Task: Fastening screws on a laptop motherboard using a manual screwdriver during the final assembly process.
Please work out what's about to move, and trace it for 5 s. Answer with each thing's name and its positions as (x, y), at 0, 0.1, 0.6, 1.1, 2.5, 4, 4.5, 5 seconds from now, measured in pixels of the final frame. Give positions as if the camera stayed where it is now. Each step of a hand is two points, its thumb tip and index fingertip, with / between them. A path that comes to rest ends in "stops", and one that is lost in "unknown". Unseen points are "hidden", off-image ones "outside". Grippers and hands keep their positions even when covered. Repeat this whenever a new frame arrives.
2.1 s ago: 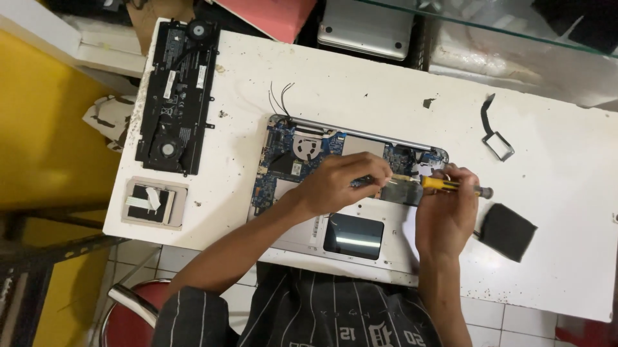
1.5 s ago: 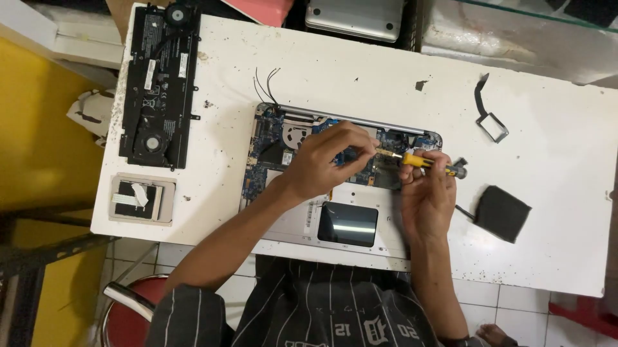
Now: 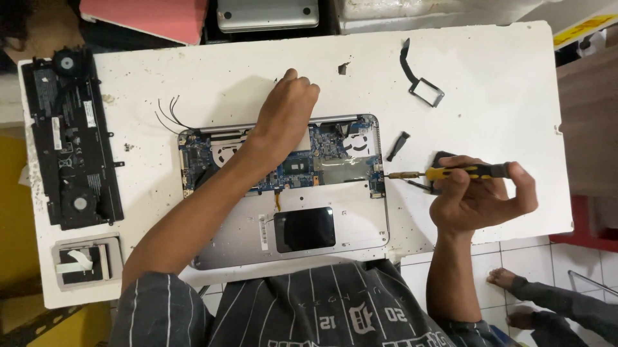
yellow and black screwdriver: (444, 173) (441, 172) (426, 166) (430, 171) (416, 169) (421, 176) stops
left hand: (290, 101)/(302, 114) (286, 104)/(301, 112) (288, 103)/(303, 107) (280, 105)/(299, 104) (378, 201)/(390, 161) (379, 202)/(390, 164) (375, 205)/(391, 164) (368, 203)/(381, 164)
right hand: (467, 168)/(508, 172) (455, 167)/(495, 171) (437, 162)/(476, 165) (476, 161)/(484, 161) (460, 166)/(445, 180) (490, 189)/(442, 181) (483, 191)/(462, 167) (485, 178)/(448, 175)

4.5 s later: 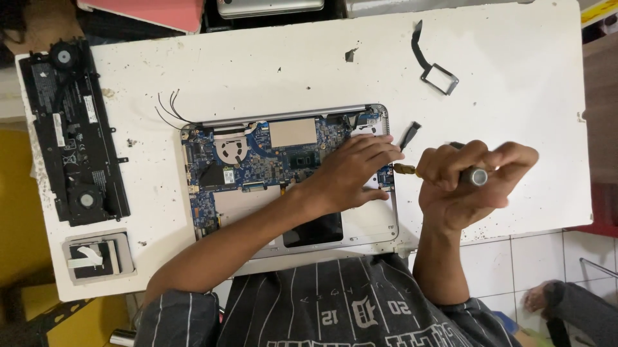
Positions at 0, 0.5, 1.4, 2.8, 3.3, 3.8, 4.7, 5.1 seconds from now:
yellow and black screwdriver: (435, 173) (436, 175) (436, 174) (424, 185) (416, 184) (425, 181) (421, 186) (421, 186)
left hand: (387, 200)/(404, 158) (380, 198)/(394, 158) (383, 198)/(397, 155) (366, 201)/(387, 160) (366, 186)/(377, 163) (382, 199)/(387, 162) (386, 197)/(384, 169) (382, 187)/(384, 170)
right hand: (508, 194)/(485, 166) (510, 179)/(468, 174) (500, 185)/(485, 174) (503, 212)/(490, 177) (476, 196)/(458, 178) (488, 184)/(462, 173) (496, 210)/(472, 173) (498, 210)/(464, 180)

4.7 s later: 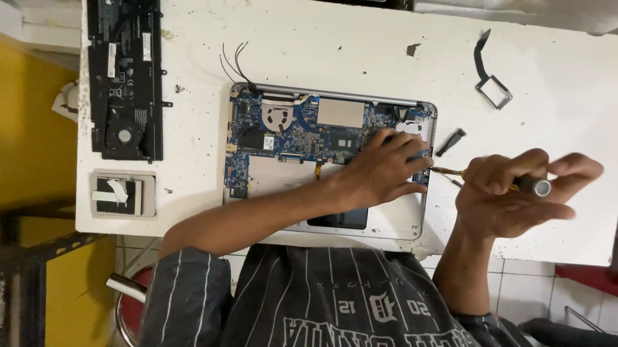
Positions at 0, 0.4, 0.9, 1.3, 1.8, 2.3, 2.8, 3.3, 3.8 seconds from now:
yellow and black screwdriver: (486, 178) (484, 178) (491, 181) (496, 182) (507, 181) (520, 183) (510, 170) (502, 206) (461, 187)
left hand: (424, 192)/(428, 164) (422, 182)/(428, 165) (425, 173)/(427, 167) (426, 172)/(425, 166) (429, 169)/(427, 163) (431, 162)/(431, 157) (351, 67)/(351, 72) (363, 90)/(362, 89) (356, 133)/(355, 127)
right hand: (571, 209)/(543, 174) (570, 211)/(532, 180) (577, 205)/(541, 181) (582, 214)/(547, 186) (599, 214)/(559, 188) (615, 219)/(577, 191) (607, 184)/(587, 158) (567, 160)/(527, 163) (471, 138)/(478, 129)

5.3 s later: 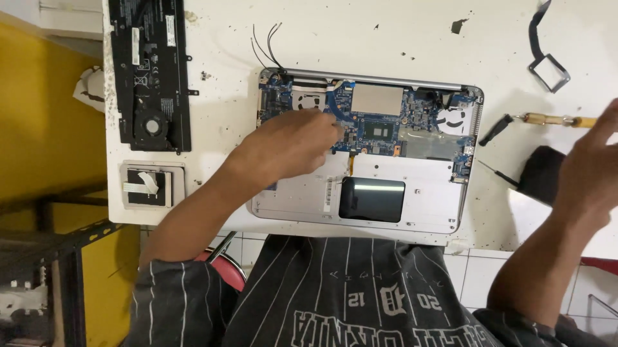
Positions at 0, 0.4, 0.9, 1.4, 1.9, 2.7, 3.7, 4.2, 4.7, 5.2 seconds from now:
left hand: (308, 143)/(317, 145) (317, 141)/(324, 144) (313, 143)/(317, 142) (315, 146)/(318, 144) (314, 145)/(322, 139) (310, 140)/(304, 141) (307, 145)/(309, 140) (309, 153)/(305, 146) (309, 166)/(308, 158) (308, 170)/(310, 159)
right hand: (605, 100)/(586, 150) (355, 148)/(357, 141) (325, 146)/(334, 146) (326, 145)/(337, 152) (327, 152)/(338, 151) (325, 174)/(318, 158) (330, 171)/(323, 155) (330, 175)/(322, 161) (327, 169)/(325, 144) (326, 174)/(320, 151)

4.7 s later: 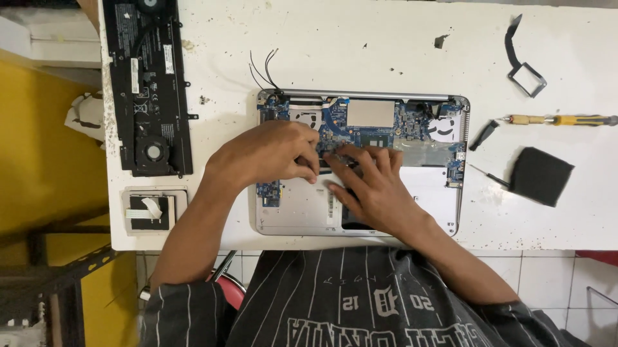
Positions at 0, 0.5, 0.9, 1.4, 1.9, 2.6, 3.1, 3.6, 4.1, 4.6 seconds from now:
left hand: (312, 182)/(310, 175) (311, 186)/(312, 175) (309, 186)/(309, 177) (308, 187)/(310, 179) (318, 163)/(307, 174) (356, 172)/(335, 172) (448, 169)/(448, 164) (418, 122)/(421, 123) (403, 145)/(411, 138) (402, 138)/(406, 134)
right hand: (329, 184)/(326, 160) (329, 189)/(322, 167) (324, 185)/(323, 171) (331, 184)/(328, 172) (456, 151)/(452, 144) (536, 158)/(539, 147) (591, 150)/(587, 124) (499, 182)/(502, 166) (422, 124)/(420, 120) (571, 85)/(551, 77)

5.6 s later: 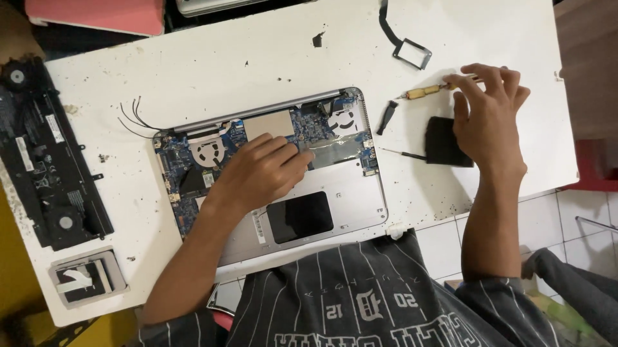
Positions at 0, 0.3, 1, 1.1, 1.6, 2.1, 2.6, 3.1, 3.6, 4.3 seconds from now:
yellow and black screwdriver: (449, 86) (456, 88) (502, 111) (535, 102) (458, 125) (419, 119) (414, 108) (417, 106) (416, 107) (418, 125)
left hand: (302, 163)/(304, 159) (308, 166)/(311, 165) (354, 160)/(353, 157) (357, 163)/(358, 158) (358, 158)/(361, 158) (359, 161)/(366, 149) (358, 162)/(366, 147) (356, 165)/(366, 147) (355, 166)/(366, 147) (358, 161)/(365, 150)
right hand: (460, 95)/(445, 81) (468, 94)/(455, 87) (514, 127)/(534, 105) (565, 117)/(557, 129) (483, 116)/(547, 125) (423, 112)/(475, 105) (411, 97)/(463, 83) (418, 92)/(469, 79) (421, 94)/(469, 83) (453, 111)/(471, 123)

